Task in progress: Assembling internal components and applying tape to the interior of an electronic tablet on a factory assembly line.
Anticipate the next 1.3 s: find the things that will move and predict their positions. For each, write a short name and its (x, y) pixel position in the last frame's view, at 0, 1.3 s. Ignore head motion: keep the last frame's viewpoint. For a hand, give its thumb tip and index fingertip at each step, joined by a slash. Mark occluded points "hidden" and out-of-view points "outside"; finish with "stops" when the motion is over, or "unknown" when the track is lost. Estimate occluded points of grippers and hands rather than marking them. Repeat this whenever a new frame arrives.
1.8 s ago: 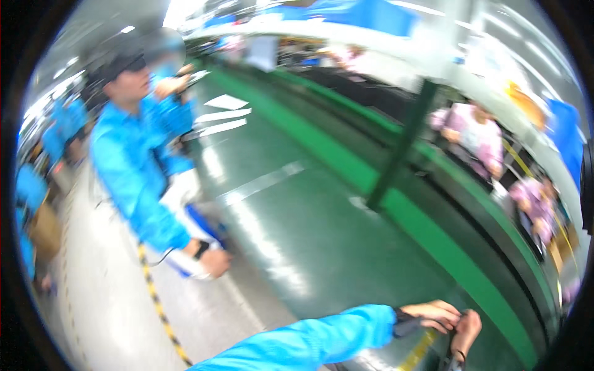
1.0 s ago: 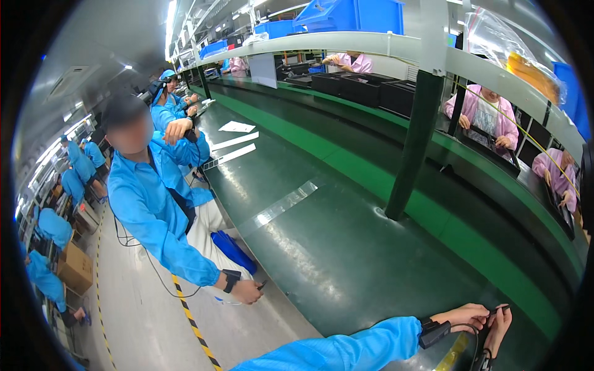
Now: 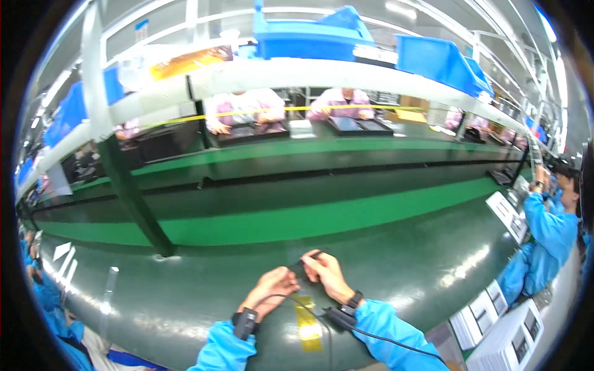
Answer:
right hand: (306, 258)/(303, 259) (299, 249)/(297, 258)

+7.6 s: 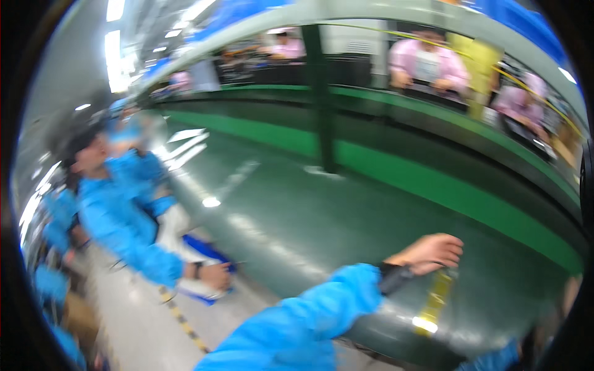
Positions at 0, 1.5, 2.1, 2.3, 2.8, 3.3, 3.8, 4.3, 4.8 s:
black tweezers: hidden (463, 228) (451, 226) (454, 229) (452, 227) (465, 231) (469, 239) stops
left hand: (451, 239)/(459, 244) (424, 227)/(429, 225) (427, 222)/(434, 222) (429, 225)/(436, 225) (430, 222)/(435, 226) (434, 223)/(439, 224) (454, 237)/(452, 242) (462, 244)/(457, 256) (461, 248)/(456, 257)
right hand: (575, 263)/(574, 265) (459, 223)/(456, 226) (458, 224)/(456, 227) (453, 230)/(451, 228) (454, 226)/(450, 227) (461, 228)/(459, 227) (474, 235)/(471, 232) (477, 237)/(473, 242) (476, 239)/(472, 239)

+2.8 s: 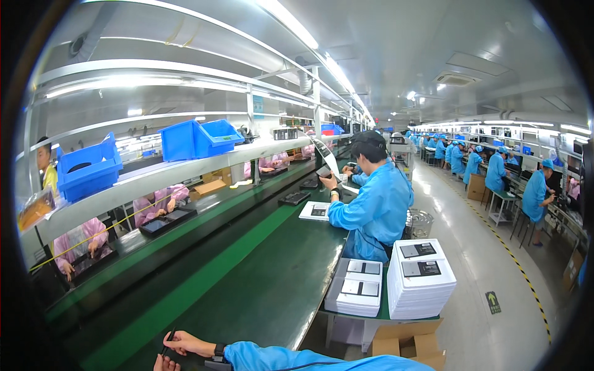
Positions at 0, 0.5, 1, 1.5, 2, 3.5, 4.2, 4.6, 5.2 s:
black tweezers: (168, 342) (173, 336) (181, 335) (187, 334) (184, 337) hidden (177, 343) (181, 344) (176, 370)
left hand: (158, 356)/(164, 353) (161, 353)/(165, 349) (172, 347)/(175, 350) (181, 343)/(190, 350) (183, 345)/(190, 351) (176, 359)/(181, 357) (179, 358)/(178, 353) (176, 356)/(180, 351) (141, 370)/(153, 348)
right hand: (165, 342)/(167, 344) (168, 338)/(168, 338) (181, 328)/(180, 329) (185, 326)/(188, 331) (183, 330)/(183, 332) (178, 354)/(174, 354) (180, 349)/(175, 350) (181, 329)/(182, 331) (185, 364)/(186, 362)

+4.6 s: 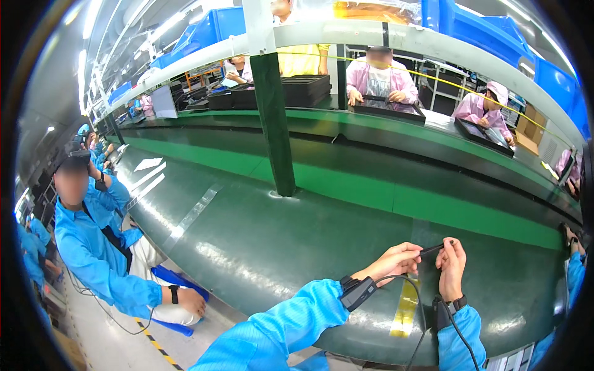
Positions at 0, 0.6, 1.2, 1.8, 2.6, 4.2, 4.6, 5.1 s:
black tweezers: (432, 249) (396, 259) (392, 251) (406, 245) (427, 247) (514, 245) hidden hidden
open tablet with exposed internals: hidden (567, 227) (567, 227) (567, 227) (567, 227) (567, 227) (567, 227) (551, 223)
left hand: (415, 251)/(421, 250) (365, 224)/(404, 222) (374, 218)/(396, 224) (392, 235)/(404, 234) (415, 255)/(419, 266) (390, 300)/(402, 279) (377, 305)/(386, 281) (379, 309)/(380, 284)
right hand: (449, 240)/(445, 241) (412, 264)/(413, 263) (407, 253)/(407, 261) (421, 242)/(415, 253) (428, 243)/(421, 243) (511, 242)/(508, 241) (557, 241)/(554, 242) (547, 236)/(546, 239)

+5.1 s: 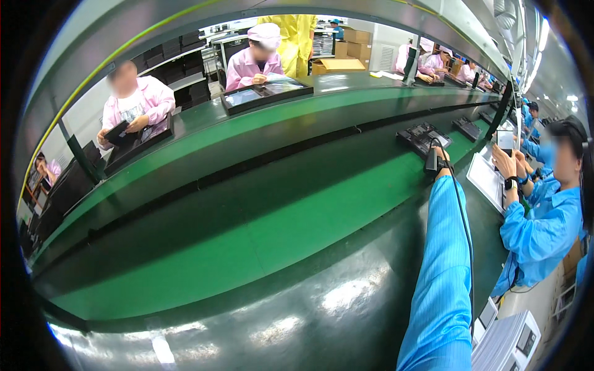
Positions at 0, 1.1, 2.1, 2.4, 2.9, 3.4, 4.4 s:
black tweezers: hidden hidden outside outside (257, 348) (249, 356) outside
open tablet with exposed internals: (423, 140) (430, 144) outside outside (183, 370) (208, 349) outside
left hand: outside outside (144, 356)/(168, 350) (128, 346)/(158, 347) (132, 345)/(159, 341) outside outside
right hand: (429, 148)/(430, 151) (424, 147)/(423, 154) outside (250, 366)/(248, 364) (237, 332)/(242, 336) (260, 327)/(262, 330) (202, 364)/(201, 352)

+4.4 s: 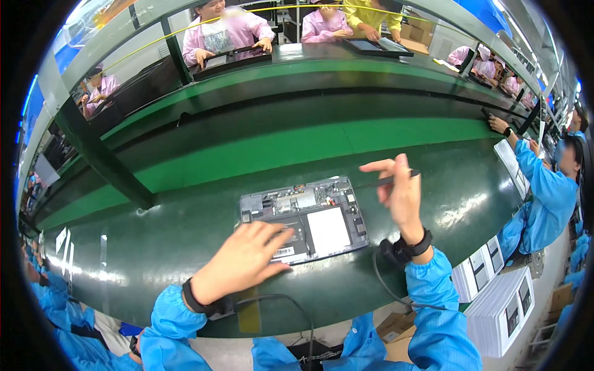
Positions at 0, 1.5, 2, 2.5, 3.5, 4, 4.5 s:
black tweezers: (390, 180) (330, 230) (328, 231) (330, 229) (329, 231) (323, 229) (331, 215)
left hand: (286, 267)/(291, 232) (301, 267)/(308, 244) (299, 266)/(306, 242) (301, 262)/(302, 240) (301, 265)/(301, 236) (300, 264)/(299, 238) (302, 262)/(304, 231)
right hand: (390, 158)/(368, 167) (327, 239)/(315, 231) (328, 237)/(316, 230) (324, 241)/(315, 228) (326, 242)/(317, 229) (322, 243)/(313, 226) (331, 226)/(313, 213)

